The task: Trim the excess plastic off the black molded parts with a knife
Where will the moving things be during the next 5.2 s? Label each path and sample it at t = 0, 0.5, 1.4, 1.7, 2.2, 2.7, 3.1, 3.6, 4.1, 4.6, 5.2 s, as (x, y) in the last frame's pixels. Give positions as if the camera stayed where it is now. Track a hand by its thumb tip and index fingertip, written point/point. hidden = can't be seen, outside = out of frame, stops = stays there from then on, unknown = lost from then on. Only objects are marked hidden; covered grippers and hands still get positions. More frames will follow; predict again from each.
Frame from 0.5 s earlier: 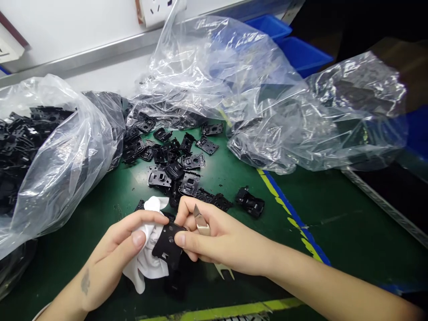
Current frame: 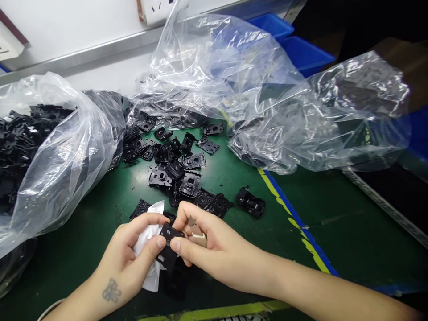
white cloth: (148, 248) (151, 251) (154, 227) (165, 258) (171, 261) (117, 224) (139, 224) (111, 217) (87, 211) (124, 214) (124, 237)
trimming knife: (199, 236) (203, 233) (209, 227) (203, 239) (207, 238) (218, 237) (221, 236) (217, 236) (213, 237) (203, 235) (212, 247)
black molded plastic part: (170, 246) (172, 250) (173, 239) (174, 233) (176, 230) (173, 240) (175, 234) hidden hidden hidden hidden
black molded plastic part: (140, 210) (140, 210) (140, 210) (140, 210) (140, 210) (140, 210) (140, 210) (140, 210) (140, 210) (133, 215) (162, 249)
left hand: (167, 234)/(169, 227) (168, 240)/(176, 220) (141, 228)/(142, 188) (167, 242)/(176, 241) (173, 246)/(174, 252) (123, 211)/(142, 224) (131, 245)/(151, 214) unknown
right hand: (168, 241)/(183, 234) (170, 239)/(183, 229) (173, 222)/(191, 219) (173, 239)/(186, 237) (176, 236)/(188, 232) (179, 234)/(194, 226) (179, 225)/(194, 217) unknown

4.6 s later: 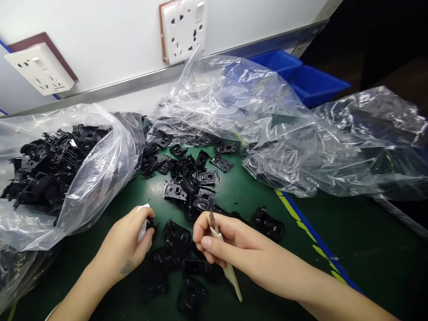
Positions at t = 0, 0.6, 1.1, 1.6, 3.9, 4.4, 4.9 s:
white cloth: (142, 223) (147, 243) (188, 251) (178, 270) (137, 300) (137, 210) (134, 230)
trimming knife: (222, 250) (231, 261) (224, 261) (216, 264) (231, 296) (221, 243) (222, 234)
black molded plastic part: (152, 225) (182, 257) (205, 259) (195, 268) hidden hidden hidden
left hand: (146, 227)/(155, 219) (139, 244)/(145, 237) (165, 278)/(168, 229) (168, 256)/(176, 270) outside/(147, 303) (144, 219)/(146, 210) (168, 236)/(176, 230)
right hand: (192, 237)/(198, 242) (189, 255)/(204, 251) (178, 261)/(192, 258) (187, 273)/(192, 270) outside (196, 251)/(192, 246) (203, 218)/(191, 211)

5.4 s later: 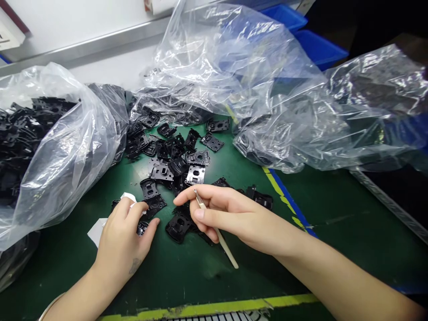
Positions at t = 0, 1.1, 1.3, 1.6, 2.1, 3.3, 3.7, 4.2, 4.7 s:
white cloth: (104, 227) (152, 296) (142, 286) (140, 281) (156, 288) (162, 292) (160, 293) (149, 293) hidden
trimming knife: (215, 227) (199, 242) (205, 242) (201, 242) (200, 235) (202, 232) (211, 220) (205, 233) (204, 233)
black molded plastic part: (152, 208) (161, 260) (163, 248) (160, 248) (160, 250) (162, 252) (160, 254) (165, 258) (166, 254)
left hand: (153, 217)/(147, 210) (149, 248)/(160, 272) (147, 230)/(165, 258) (166, 258)/(157, 265) (165, 253)/(155, 278) (166, 256)/(164, 275) (161, 253)/(158, 272) (148, 250)/(159, 279) unknown
right hand: (187, 205)/(177, 204) (163, 263)/(173, 245) (167, 259)/(189, 248) (166, 271)/(188, 254) (170, 236)/(182, 250) (170, 232)/(187, 253) (175, 222)/(185, 235) (165, 253)/(191, 248) (164, 252)/(193, 246)

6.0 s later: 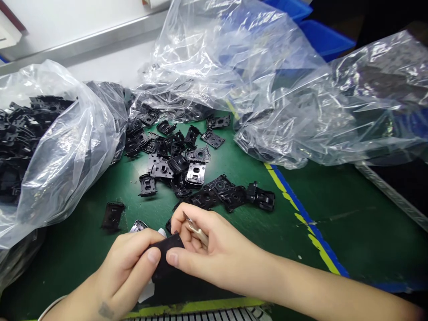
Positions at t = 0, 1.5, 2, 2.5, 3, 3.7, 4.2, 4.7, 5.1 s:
white cloth: (146, 287) hidden (67, 276) (106, 251) (129, 281) (140, 270) (142, 276) (135, 264) (155, 272)
trimming knife: (199, 234) hidden hidden (228, 213) (231, 216) (220, 224) (217, 228) (219, 218) (212, 219)
black molded plastic part: (112, 216) (112, 216) (112, 216) (112, 216) (167, 235) (176, 238) (174, 246) (176, 236) (165, 229)
left hand: (159, 246)/(167, 266) outside (73, 244)/(70, 246) (98, 227)/(95, 214) (147, 231)/(144, 250) (156, 255)/(163, 252) (162, 232)/(148, 259) (151, 228)/(167, 240) (156, 240)/(169, 226)

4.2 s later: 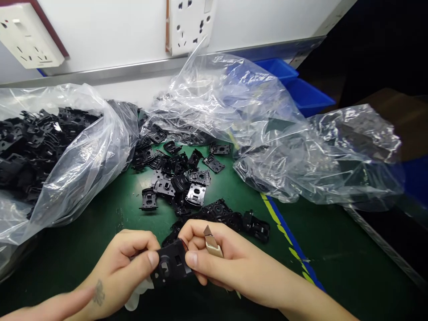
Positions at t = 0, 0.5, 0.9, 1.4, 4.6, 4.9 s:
white cloth: (138, 291) (133, 276) (153, 287) (131, 268) (132, 263) (129, 259)
trimming knife: (215, 250) (218, 240) (211, 241) (215, 236) hidden (200, 236)
black molded plastic part: (171, 264) (174, 254) (164, 245) (162, 259) (157, 250) (156, 244)
left hand: (163, 247)/(145, 274) (152, 242)/(165, 257) (158, 254)/(169, 242) (153, 267)/(156, 237) (157, 210)/(153, 207) (140, 261)/(148, 229)
right hand: (175, 254)/(184, 255) (182, 245)/(186, 246) (194, 236)/(182, 229) (170, 271)/(197, 251) unknown

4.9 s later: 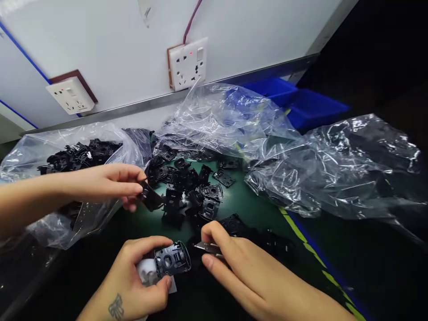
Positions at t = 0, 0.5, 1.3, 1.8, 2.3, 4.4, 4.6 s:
white cloth: (148, 271) (149, 275) (149, 279) (151, 278) (151, 276) (54, 234) (24, 216)
trimming knife: (213, 251) (221, 242) (244, 250) (249, 251) (228, 264) hidden (225, 275)
black molded plastic part: (173, 259) (175, 262) (178, 272) (178, 270) (177, 267) (34, 180) hidden
left hand: (158, 274)/(165, 243) (168, 279)/(173, 247) (169, 285)/(172, 253) (173, 283)/(178, 252) (171, 278)/(176, 248) (23, 185)/(13, 173) (7, 204)/(2, 195)
right hand: (204, 251)/(204, 253) (214, 237)/(200, 233) (194, 290)/(206, 264) (195, 281)/(209, 269) (203, 300)/(213, 268) unknown

